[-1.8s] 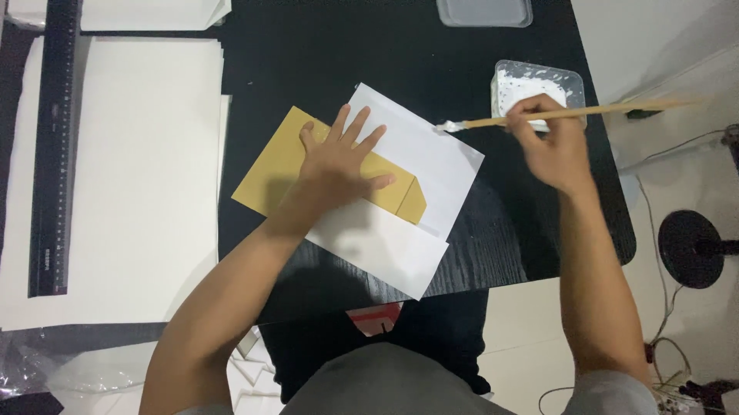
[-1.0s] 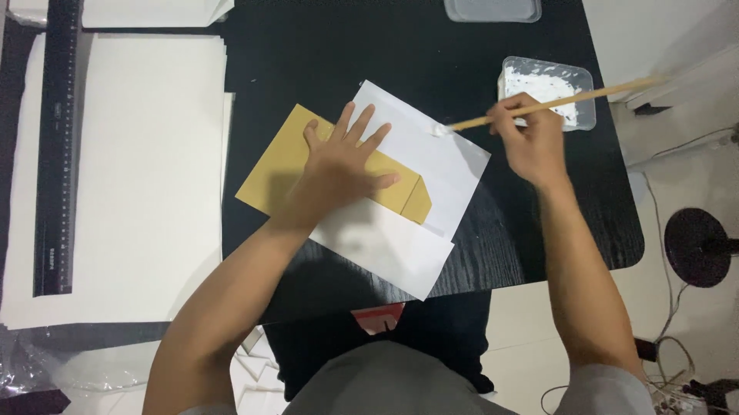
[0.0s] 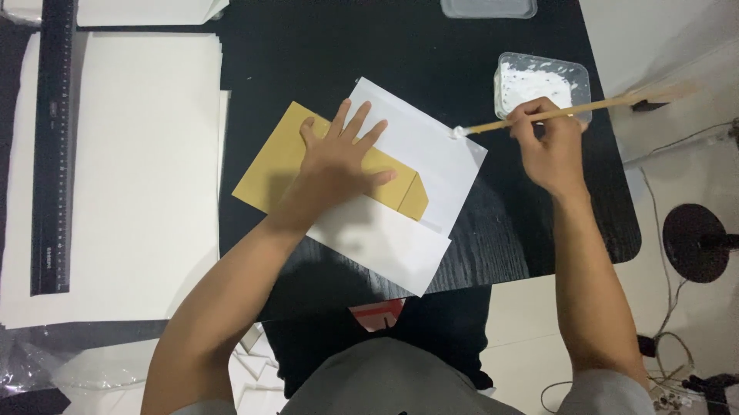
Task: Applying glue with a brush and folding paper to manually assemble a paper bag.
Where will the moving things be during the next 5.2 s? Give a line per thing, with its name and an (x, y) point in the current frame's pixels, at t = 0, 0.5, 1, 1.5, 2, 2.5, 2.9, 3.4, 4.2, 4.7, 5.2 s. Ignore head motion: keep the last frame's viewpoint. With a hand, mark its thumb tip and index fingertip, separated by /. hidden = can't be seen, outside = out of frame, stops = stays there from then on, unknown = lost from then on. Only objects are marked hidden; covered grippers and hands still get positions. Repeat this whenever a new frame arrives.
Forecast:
long wooden glue brush: (563, 112) (595, 126) (602, 129) (568, 126) (568, 118) (601, 120) (609, 124) (550, 110) (585, 124) (657, 111) (620, 131)
left hand: (397, 175)/(384, 129) (394, 173)/(383, 124) (395, 172)/(384, 124) (396, 177)/(385, 130) (395, 175)/(383, 124) (396, 172)/(385, 122) (397, 172)/(385, 127) (397, 177)/(386, 129) (397, 172)/(386, 126) (399, 170)/(387, 126) (381, 110)/(368, 129)
right hand: (517, 106)/(511, 116) (544, 130)/(538, 139) (553, 130)/(547, 140) (517, 128)/(517, 126) (524, 122)/(518, 125) (565, 121)/(559, 125) (572, 120)/(567, 123) (495, 112)/(493, 111) (531, 124)/(528, 128) (629, 96)/(629, 109) (615, 117)/(603, 130)

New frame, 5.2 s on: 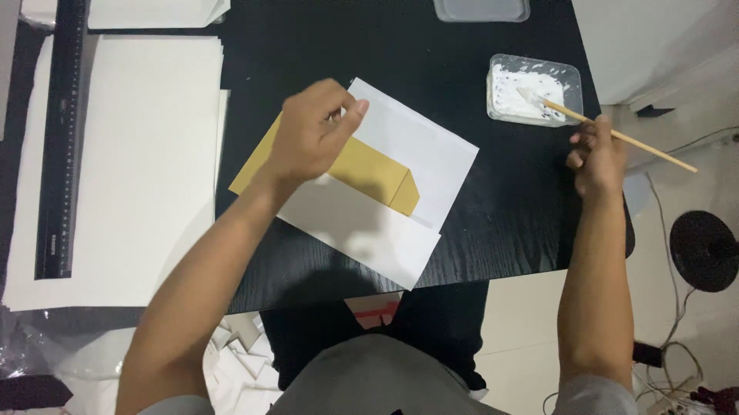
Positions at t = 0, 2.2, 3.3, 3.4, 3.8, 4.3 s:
left hand: (361, 104)/(352, 123) (320, 241)/(312, 231) (327, 233)/(332, 228) (327, 234)/(331, 230) (334, 240)/(331, 230) (335, 240)/(327, 230)
right hand: (602, 116)/(591, 129) (588, 186)/(582, 160) (471, 204)/(472, 171) (466, 205)/(473, 168) (470, 181)/(529, 150) (445, 98)/(447, 105)

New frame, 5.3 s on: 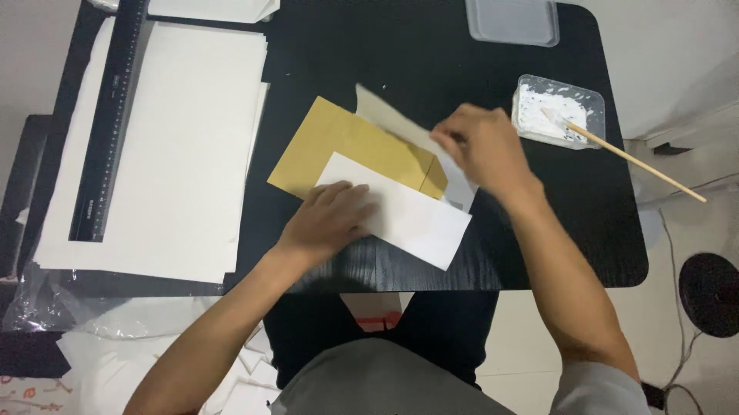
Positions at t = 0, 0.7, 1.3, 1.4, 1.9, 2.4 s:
yellow-brown envelope template: (350, 157) (350, 157) (350, 157) (350, 157) (311, 145) (313, 146)
left hand: (367, 232)/(374, 206) (373, 224)/(385, 198) (372, 225)/(385, 197) (373, 225)/(385, 196) (379, 223)/(386, 194) (381, 228)/(380, 176)
right hand: (432, 132)/(434, 136) (412, 182)/(414, 183) (409, 187)/(412, 189) (408, 187)/(412, 189) (389, 188)/(388, 177) (381, 208)/(383, 174)

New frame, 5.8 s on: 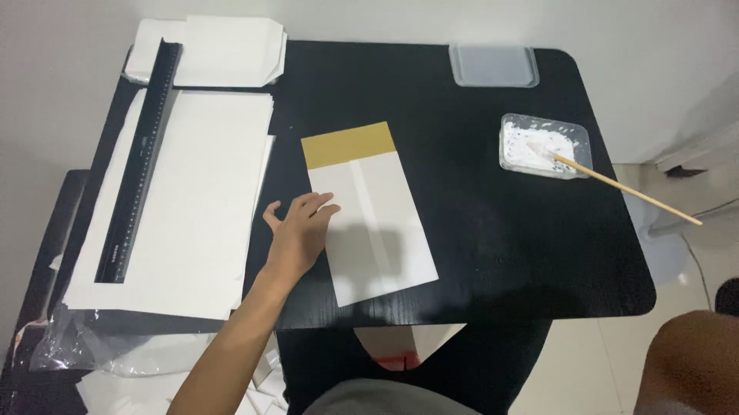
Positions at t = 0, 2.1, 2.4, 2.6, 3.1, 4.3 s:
left hand: (319, 225)/(335, 214) (334, 222)/(338, 214) (340, 234)/(345, 225) (370, 278)/(368, 267) (379, 297)/(381, 306) (336, 249)/(341, 243)

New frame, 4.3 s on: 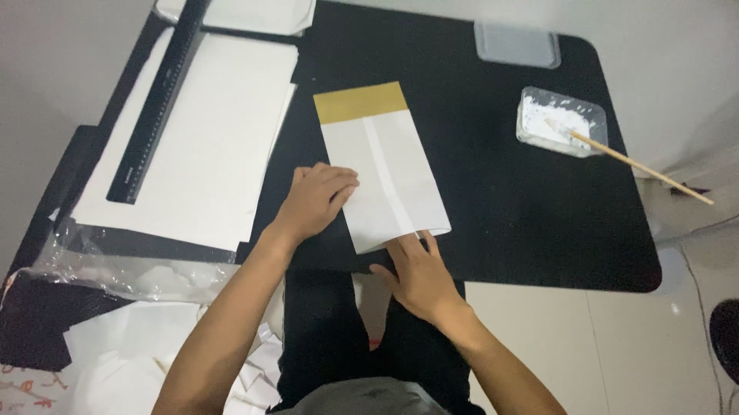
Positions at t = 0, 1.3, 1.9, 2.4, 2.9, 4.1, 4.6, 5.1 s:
white paper folded into a bag: (386, 180) (380, 172) (383, 166) stops
right hand: (374, 266)/(382, 238) (359, 259)/(383, 236) (358, 260)/(380, 244) (352, 250)/(382, 235) (454, 171)/(450, 162) (403, 179)/(394, 165) (444, 167)/(439, 156) (433, 172)/(431, 167)

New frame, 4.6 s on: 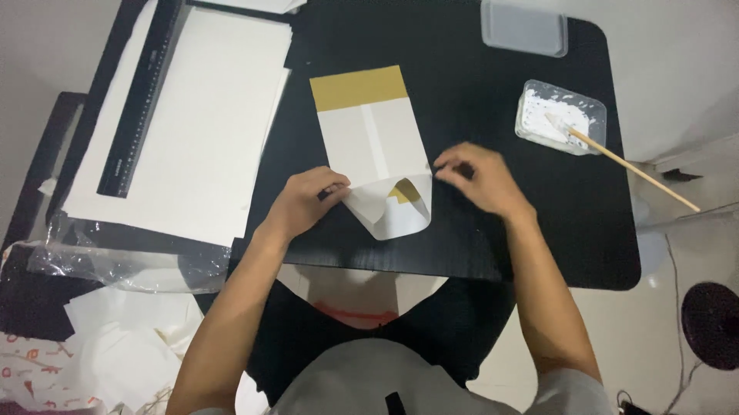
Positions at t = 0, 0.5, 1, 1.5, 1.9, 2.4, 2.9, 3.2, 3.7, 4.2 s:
long wooden glue brush: (620, 160) (620, 160) (620, 160) (620, 160) (620, 160) (620, 160) (620, 160) (649, 144) (645, 121) (621, 136)
left hand: (348, 193)/(352, 185) (345, 186)/(348, 179) (345, 185)/(346, 179) (347, 187)/(350, 181) (387, 205)/(372, 180) (400, 185)/(396, 173) (398, 182)/(395, 171) (398, 186)/(392, 177) stops
right hand: (440, 172)/(436, 160) (430, 173)/(427, 168) (428, 172)/(427, 167) (432, 171)/(427, 160) (401, 188)/(399, 176) (480, 163)/(486, 158) (630, 160)/(654, 170) (644, 130)/(630, 135) (630, 109)/(615, 119) (669, 137)/(644, 138)

